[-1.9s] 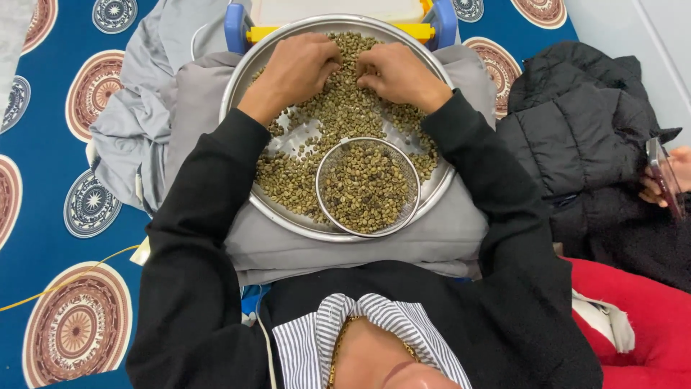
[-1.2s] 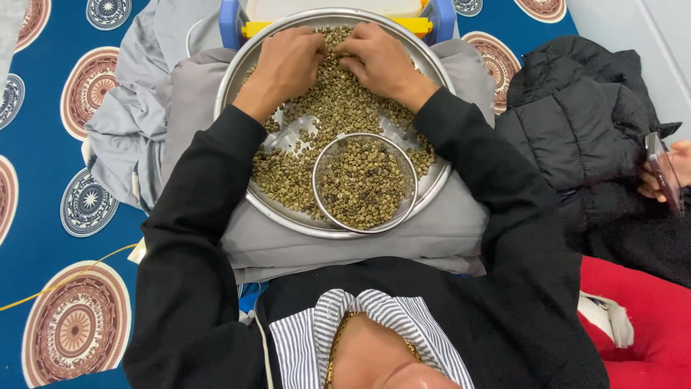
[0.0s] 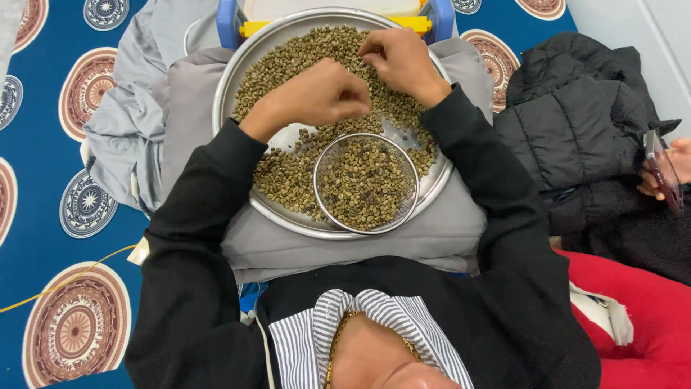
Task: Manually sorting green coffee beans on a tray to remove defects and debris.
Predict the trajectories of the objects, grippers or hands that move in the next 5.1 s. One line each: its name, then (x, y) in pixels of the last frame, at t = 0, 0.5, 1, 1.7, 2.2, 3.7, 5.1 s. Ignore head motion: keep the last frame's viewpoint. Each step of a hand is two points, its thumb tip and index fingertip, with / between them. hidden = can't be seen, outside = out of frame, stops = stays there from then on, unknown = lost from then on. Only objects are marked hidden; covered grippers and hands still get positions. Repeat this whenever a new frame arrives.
pile of green coffee beans: (337, 121) (338, 104) (338, 105) (336, 107) (339, 107) (332, 127) (332, 117)
left hand: (360, 112)/(362, 113) (327, 79)/(327, 76) (318, 97)/(310, 87) (335, 82)/(339, 77) (322, 79)/(327, 75) (352, 114)/(357, 115) (320, 90)/(326, 91)
right hand: (369, 59)/(364, 53) (356, 81)/(350, 75) (354, 78)/(351, 80) (369, 126)/(357, 115) (355, 121)/(349, 113) (348, 86)/(353, 83) (355, 102)/(356, 99)

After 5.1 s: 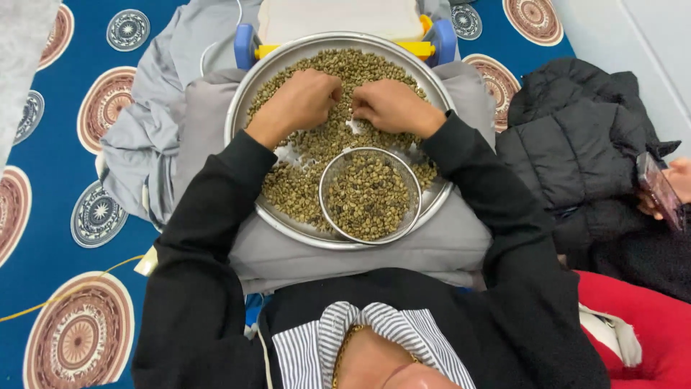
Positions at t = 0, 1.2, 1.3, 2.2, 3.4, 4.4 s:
pile of green coffee beans: (337, 128) (340, 114) (340, 116) (343, 118) stops
left hand: (326, 101)/(332, 102) (333, 76)/(328, 73) (346, 92)/(337, 71) (340, 80)/(333, 82) (341, 98)/(346, 100) (347, 96)/(345, 95)
right hand: (359, 114)/(361, 110) (364, 117)/(367, 83) (365, 113)/(365, 90) (379, 92)/(367, 83) (369, 90)/(372, 87) (367, 101)/(367, 98)

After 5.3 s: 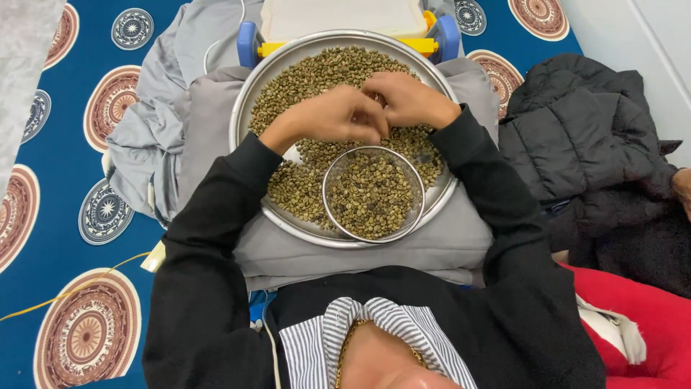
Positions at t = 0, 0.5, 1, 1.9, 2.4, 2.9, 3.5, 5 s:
pile of green coffee beans: (330, 145) (338, 123) (338, 124) (333, 111) (337, 125) (337, 125) (333, 96) (322, 84)
left hand: (371, 143)/(382, 137) (354, 93)/(341, 91) (345, 83)/(338, 84) (383, 174)/(395, 177) (329, 80)/(329, 79) (340, 94)/(341, 92) (379, 155)/(388, 154) (380, 140)/(383, 138)
right hand: (373, 116)/(370, 101) (369, 94)/(373, 88) (376, 88)/(371, 85) (354, 103)/(355, 97) (370, 88)/(372, 86) (378, 87)/(379, 85) (368, 99)/(369, 96) (348, 103)/(358, 100)

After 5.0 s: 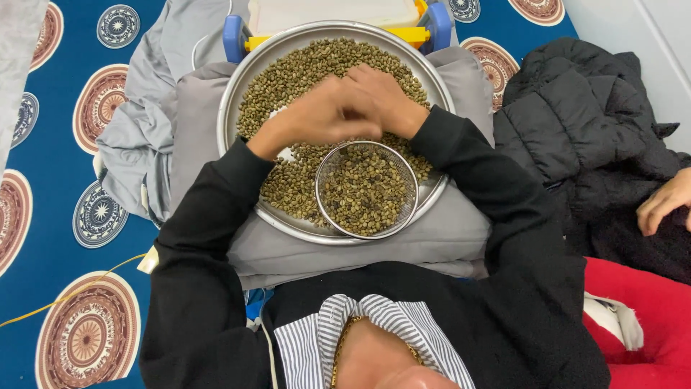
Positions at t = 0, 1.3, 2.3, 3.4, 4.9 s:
pile of green coffee beans: (313, 80) (338, 114) (336, 114) (338, 115) (342, 123)
left hand: (373, 134)/(376, 133) (331, 72)/(327, 72) (341, 76)/(333, 80) (347, 87)/(333, 47) (334, 140)/(340, 120)
right hand: (341, 98)/(351, 95) (360, 80)/(365, 74) (360, 103)/(363, 97) (365, 75)/(362, 51) (362, 111)/(360, 106)

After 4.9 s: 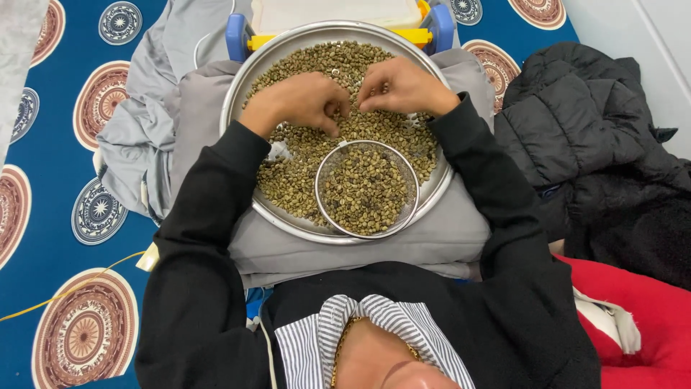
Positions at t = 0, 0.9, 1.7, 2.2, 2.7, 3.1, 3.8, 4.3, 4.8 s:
pile of green coffee beans: (343, 122) (334, 116) (343, 82) (338, 114) (342, 116) (336, 124) (334, 116) (333, 123) (328, 123)
left hand: (335, 140)/(341, 120) (326, 73)/(329, 70) (364, 167)/(362, 159) (335, 85)/(335, 84) (335, 86)/(336, 84) (347, 119)/(344, 92) (343, 72)/(330, 71) (357, 95)/(352, 97) (357, 107)/(355, 105)
right hand: (364, 111)/(362, 105) (372, 142)/(355, 136) (424, 145)/(405, 96) (382, 84)/(374, 71) (390, 136)/(382, 137) (373, 95)/(362, 68) (363, 76)/(376, 72) (372, 80)/(381, 74) (383, 111)/(389, 107)

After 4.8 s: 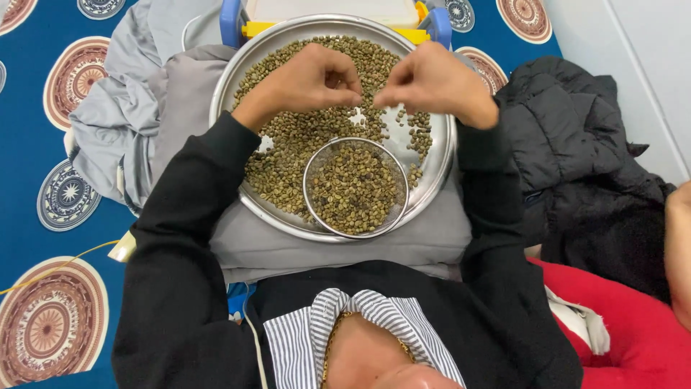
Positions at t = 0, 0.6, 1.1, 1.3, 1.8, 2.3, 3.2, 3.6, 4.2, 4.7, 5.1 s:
pile of green coffee beans: (324, 117) (323, 120) (324, 110) (323, 109) (313, 135) (324, 112) (324, 112) (327, 117) stops
left hand: (354, 103)/(352, 100) (367, 112)/(355, 96) (346, 69)/(339, 65) (342, 61)/(335, 60) (357, 74)/(351, 83) (342, 64)/(332, 72) (323, 61)/(325, 59) (338, 94)/(335, 89) (341, 117)/(342, 92) (335, 59)/(327, 59) (346, 82)/(345, 73)
right hand: (380, 108)/(386, 105) (372, 105)/(371, 83) (371, 75)/(368, 70) (372, 71)/(367, 66) (353, 91)/(356, 78) (356, 89)/(364, 83) (365, 77)/(360, 69) (365, 92)/(367, 86) (359, 118)/(357, 96) (368, 79)/(375, 73) (376, 76)/(382, 74)

